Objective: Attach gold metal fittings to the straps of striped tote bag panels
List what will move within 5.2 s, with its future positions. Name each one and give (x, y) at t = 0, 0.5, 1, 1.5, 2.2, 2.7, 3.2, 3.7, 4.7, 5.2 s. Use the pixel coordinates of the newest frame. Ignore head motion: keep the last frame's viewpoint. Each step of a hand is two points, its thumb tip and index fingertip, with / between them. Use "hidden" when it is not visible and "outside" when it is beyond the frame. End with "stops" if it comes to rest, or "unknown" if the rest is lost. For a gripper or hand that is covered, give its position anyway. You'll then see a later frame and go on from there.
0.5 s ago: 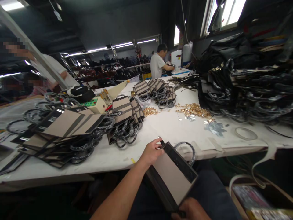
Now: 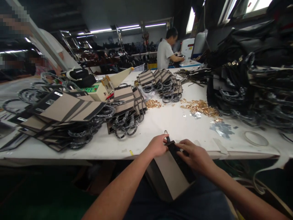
striped beige and black tote bag panel: (169, 171) (172, 169) (172, 167) (173, 174) (158, 183) (149, 170) (148, 169) (146, 166) (142, 165) (145, 168)
left hand: (167, 149)/(169, 135) (168, 151)/(169, 141) (172, 161)/(169, 145) (163, 150)/(165, 146) unknown
right hand: (181, 152)/(175, 146) (176, 146)/(172, 142) (177, 148)/(173, 146) (177, 149)/(173, 147) (178, 150)/(174, 147) (175, 151)/(171, 146) (173, 148)/(169, 143) (172, 148)/(168, 141) (219, 130)/(220, 131) (220, 131)/(220, 132)

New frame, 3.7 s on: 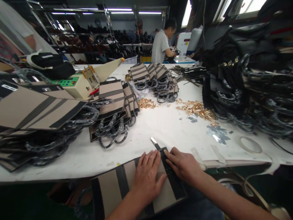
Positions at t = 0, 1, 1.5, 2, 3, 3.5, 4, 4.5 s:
metal hand tool with dark handle: hidden (221, 137) (222, 137) (200, 141) (175, 135) (185, 117) (184, 155) (176, 167)
narrow silver backing plate: hidden hidden hidden (186, 143) (163, 154) stops
square silver backing plate: hidden hidden hidden hidden hidden hidden (173, 159) (170, 172)
right hand: (169, 160)/(163, 151) (217, 137)/(217, 137) (217, 138)/(217, 138) (189, 144)/(188, 144) (168, 137)/(168, 138) (181, 120)/(181, 119) (175, 161)/(174, 161) (171, 171)/(168, 173)

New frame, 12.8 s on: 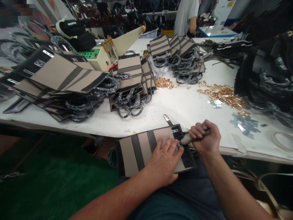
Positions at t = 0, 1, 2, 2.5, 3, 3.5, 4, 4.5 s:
striped beige and black tote bag panel: (155, 152) (149, 155) (150, 157) (179, 217) hidden (199, 169) (203, 155) (204, 151)
metal hand tool with dark handle: (193, 136) (176, 147) (200, 193) hidden (191, 148) (166, 124) (187, 131) (180, 133)
narrow silver backing plate: (175, 130) hidden (174, 132) (171, 142) (167, 154) (163, 167) (166, 158) (166, 156)
square silver backing plate: (179, 145) hidden (179, 146) (175, 148) (171, 149) (167, 151) (169, 142) (169, 140)
right hand: (205, 121)/(206, 131) (163, 141)/(172, 152) (197, 160)/(195, 169) outside/(219, 211) unknown

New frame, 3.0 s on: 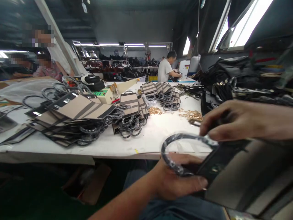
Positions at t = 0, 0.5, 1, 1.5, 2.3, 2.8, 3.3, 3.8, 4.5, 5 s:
striped beige and black tote bag panel: (252, 177) (189, 166) (189, 154) (189, 151) (188, 154) (191, 158) (195, 162) (197, 160) (193, 157) (188, 159)
metal hand tool with dark handle: (178, 146) (162, 138) (174, 135) (171, 139) (167, 139) (179, 139) (173, 144) (186, 147) (181, 146) (208, 133)
narrow silver backing plate: (166, 161) (164, 173) (165, 164) (165, 162) (165, 165) (165, 166) (165, 168) (165, 165) (163, 163) (163, 163)
square silver backing plate: (168, 157) (165, 159) (166, 151) (166, 149) (164, 152) (165, 153) (166, 154) (166, 152) stops
left hand: (208, 185)/(213, 173) (165, 158)/(167, 162) (166, 151)/(168, 155) (166, 149)/(168, 154) (165, 151)/(168, 155) (166, 152)/(168, 156) (155, 157)/(149, 152) (165, 150)/(166, 140) (163, 148)/(164, 139) (163, 148)/(164, 139)

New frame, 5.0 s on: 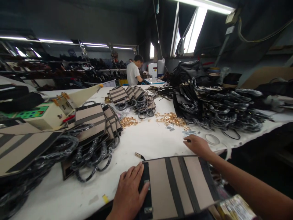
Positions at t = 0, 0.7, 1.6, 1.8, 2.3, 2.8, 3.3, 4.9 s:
striped beige and black tote bag panel: (178, 186) (179, 191) (181, 195) (182, 195) (184, 195) (182, 189) (182, 186) hidden
metal hand tool with dark handle: (188, 141) (195, 137) (151, 164) (151, 165) (152, 165) (163, 157) (157, 158) (148, 160)
narrow silver backing plate: (148, 210) (148, 216) (150, 217) (150, 217) (151, 218) (152, 217) (152, 214) hidden
square silver backing plate: (147, 185) (147, 189) (148, 190) (149, 191) (149, 190) (150, 189) (150, 188) hidden
left hand: (145, 182)/(144, 166) (147, 186)/(145, 167) (146, 182)/(144, 167) (143, 177)/(141, 165) (143, 173)/(142, 172) (145, 172)/(145, 173) (146, 171)/(144, 171) unknown
right hand: (184, 141)/(182, 141) (189, 139)/(188, 139) (148, 169)/(147, 170) (149, 169)/(148, 169) (150, 169)/(149, 169) (151, 149)/(154, 155) (160, 140)/(161, 148) (141, 151)/(148, 162)

